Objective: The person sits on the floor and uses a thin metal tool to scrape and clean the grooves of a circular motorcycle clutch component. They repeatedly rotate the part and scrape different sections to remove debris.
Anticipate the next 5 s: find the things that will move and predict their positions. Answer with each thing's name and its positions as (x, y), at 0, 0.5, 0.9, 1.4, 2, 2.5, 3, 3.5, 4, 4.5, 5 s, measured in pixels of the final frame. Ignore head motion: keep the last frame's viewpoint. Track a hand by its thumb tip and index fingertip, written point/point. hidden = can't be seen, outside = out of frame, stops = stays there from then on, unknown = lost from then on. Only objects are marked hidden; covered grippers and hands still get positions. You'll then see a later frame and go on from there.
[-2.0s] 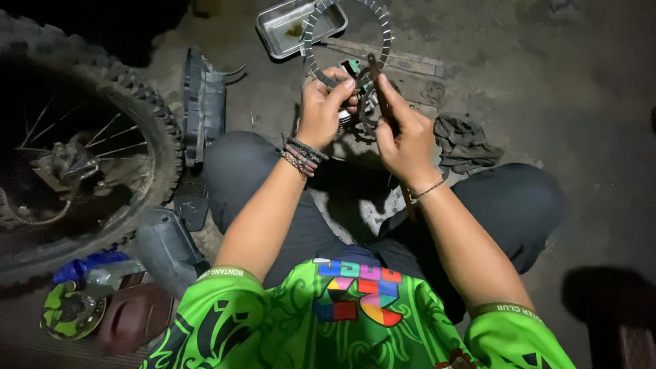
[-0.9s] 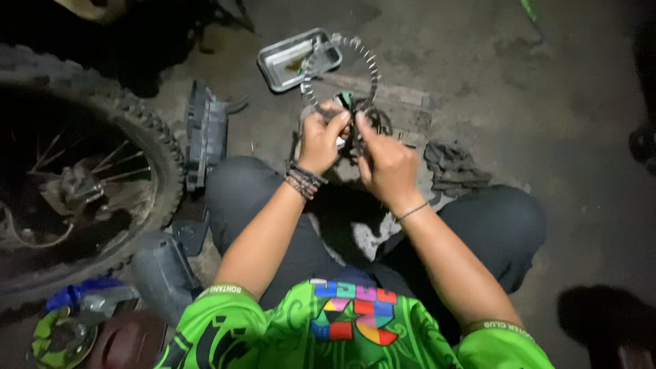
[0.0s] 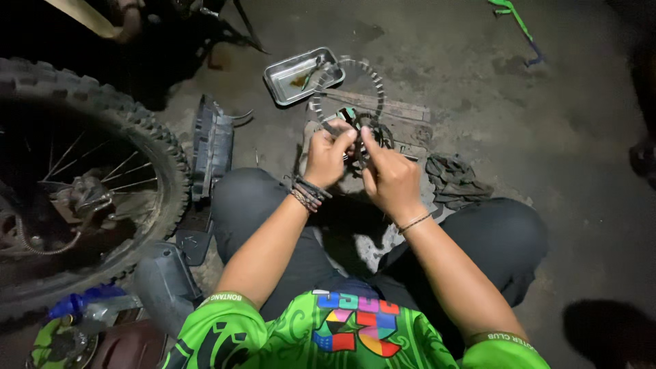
toothed clutch friction plate ring: (348, 96) (316, 77) (326, 83) (330, 87) (346, 94) (347, 93) (315, 80) (325, 84) (328, 84) stops
left hand: (353, 131)/(355, 134) (325, 111)/(326, 115) (334, 117)/(336, 121) (339, 121)/(342, 127) (350, 128)/(352, 133) (353, 131)/(353, 134) (324, 114)/(327, 118) (330, 118)/(332, 126) (333, 119)/(335, 129) stops
right hand: (373, 163)/(364, 132) (372, 167)/(356, 140) (369, 166)/(353, 139) (367, 166)/(358, 137) (372, 159)/(358, 130) (375, 161)/(361, 131) (369, 171)/(349, 144) (369, 170)/(356, 141) stops

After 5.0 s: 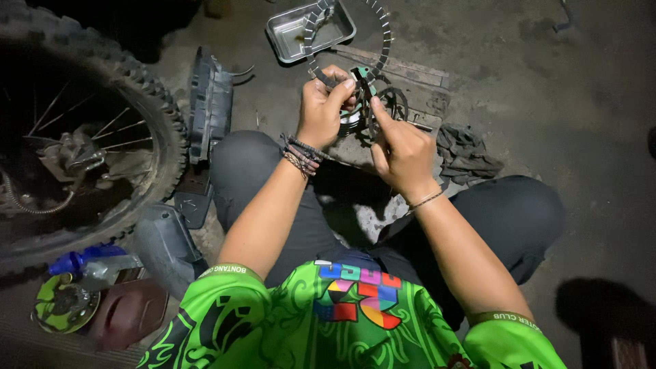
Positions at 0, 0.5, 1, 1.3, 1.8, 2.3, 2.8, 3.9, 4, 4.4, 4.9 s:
toothed clutch friction plate ring: (347, 37) (360, 49) (338, 35) (348, 39) (353, 46) (353, 46) (360, 49) (340, 33) (341, 35) (343, 38) (348, 41)
left hand: (350, 81)/(350, 90) (361, 91)/(363, 97) (344, 77)/(343, 85) (352, 80)/(353, 89) (357, 85)/(360, 94) (358, 85)/(361, 91) (363, 91)/(364, 97) (346, 78)/(349, 84) (348, 78)/(351, 85) (350, 79)/(353, 87) (352, 81)/(354, 87)

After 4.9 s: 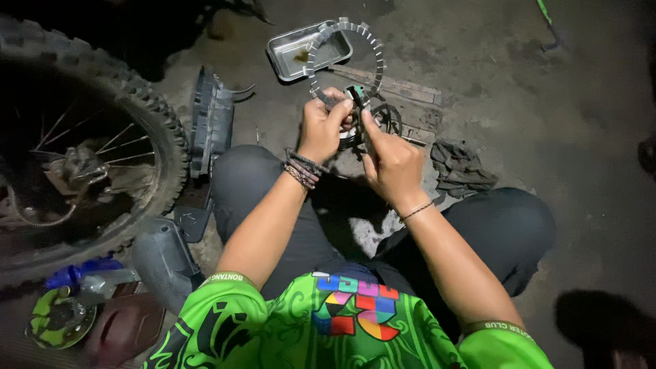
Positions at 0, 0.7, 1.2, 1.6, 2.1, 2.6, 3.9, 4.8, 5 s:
toothed clutch friction plate ring: (344, 64) (358, 72) (334, 58) (338, 61) (354, 69) (355, 71) (352, 67) (322, 53) (333, 56)
left hand: (348, 100)/(351, 106) (359, 109)/(359, 113) (340, 92)/(341, 97) (345, 97)/(345, 102) (356, 107)/(356, 113) (357, 109)/(358, 115) (356, 106)/(356, 110) (329, 90)/(328, 100) (339, 92)/(340, 98)

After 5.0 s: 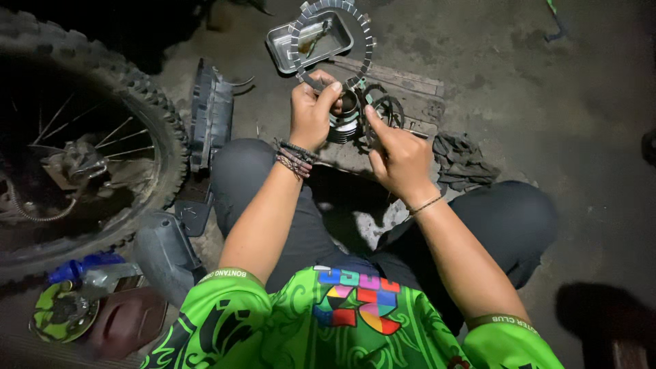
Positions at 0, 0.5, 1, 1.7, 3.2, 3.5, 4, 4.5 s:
toothed clutch friction plate ring: (332, 45) (337, 50) (348, 57) (318, 43) (345, 54) (312, 39) (335, 49) (361, 65)
left hand: (339, 83)/(339, 88) (344, 86)/(345, 93) (352, 94)/(352, 100) (328, 79)/(325, 86) (351, 93)/(350, 96) (322, 74)/(320, 80) (341, 87)/(340, 96) (361, 103)/(361, 107)

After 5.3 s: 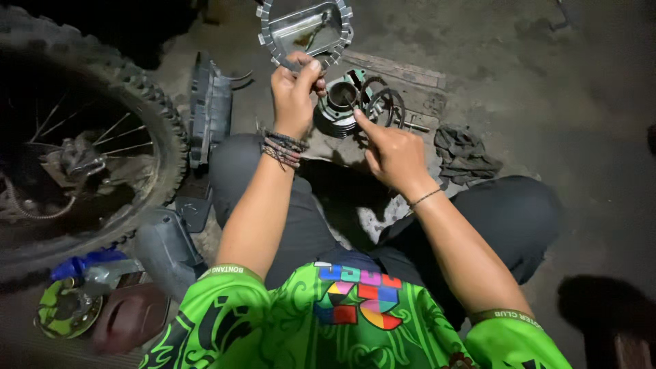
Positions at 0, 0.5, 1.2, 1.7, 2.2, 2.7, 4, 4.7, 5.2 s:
toothed clutch friction plate ring: (305, 26) (336, 39) (372, 64) (328, 35) (336, 40) (368, 60) (347, 48) (322, 34) (345, 45)
thin hacksaw blade: (373, 148) (378, 143) (385, 131) (381, 142) (379, 142) (383, 131) (381, 138) stops
left hand: (316, 62)/(312, 70) (342, 79)/(340, 87) (370, 106)/(369, 109) (338, 74)/(337, 80) (344, 78)/(345, 84) (368, 101)/(367, 105) (353, 87)/(356, 95) (330, 71)/(326, 79) (350, 85)/(352, 90)
right hand: (374, 150)/(356, 113) (377, 138)/(368, 103) (385, 125)/(377, 91) (379, 138)/(367, 103) (378, 137)/(366, 104) (384, 125)/(376, 92) (381, 135)/(370, 98) (379, 140)/(366, 103) (379, 133)/(367, 100)

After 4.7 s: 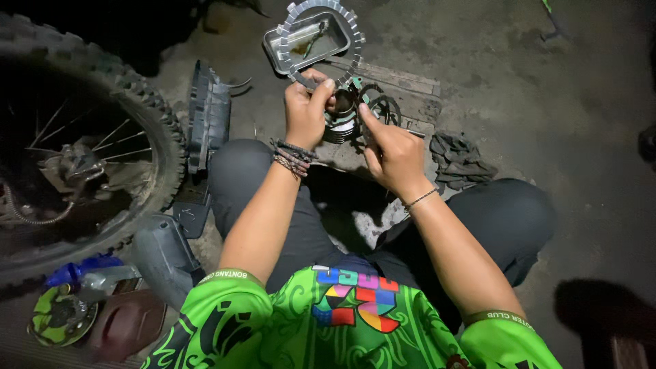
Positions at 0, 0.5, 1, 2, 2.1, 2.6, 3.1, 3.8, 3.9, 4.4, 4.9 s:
toothed clutch friction plate ring: (321, 44) (343, 54) (355, 58) (334, 48) (333, 48) (363, 68) (327, 45) (377, 81) (377, 80) (339, 59) (336, 55)
thin hacksaw blade: (375, 148) (375, 143) (380, 142) (375, 147) (376, 147) (378, 140) (397, 132) (409, 139) (411, 137) (409, 147) (384, 144)
left hand: (329, 80)/(324, 87) (347, 93)/(349, 98) (359, 103)/(359, 110) (341, 85)/(343, 90) (341, 86)/(343, 90) (362, 108)/(361, 111) (340, 82)/(340, 90) (384, 119)/(387, 121) (371, 110)/(390, 115) (346, 91)/(349, 102) (344, 88)/(348, 95)
right hand: (376, 145)/(363, 110) (376, 139)/(364, 107) (378, 137)/(370, 102) (376, 143)/(362, 112) (376, 143)/(362, 111) (378, 133)/(368, 101) (395, 125)/(400, 87) (411, 101)/(430, 71) (411, 101)/(431, 70) (407, 111)/(422, 77) (382, 138)/(371, 102)

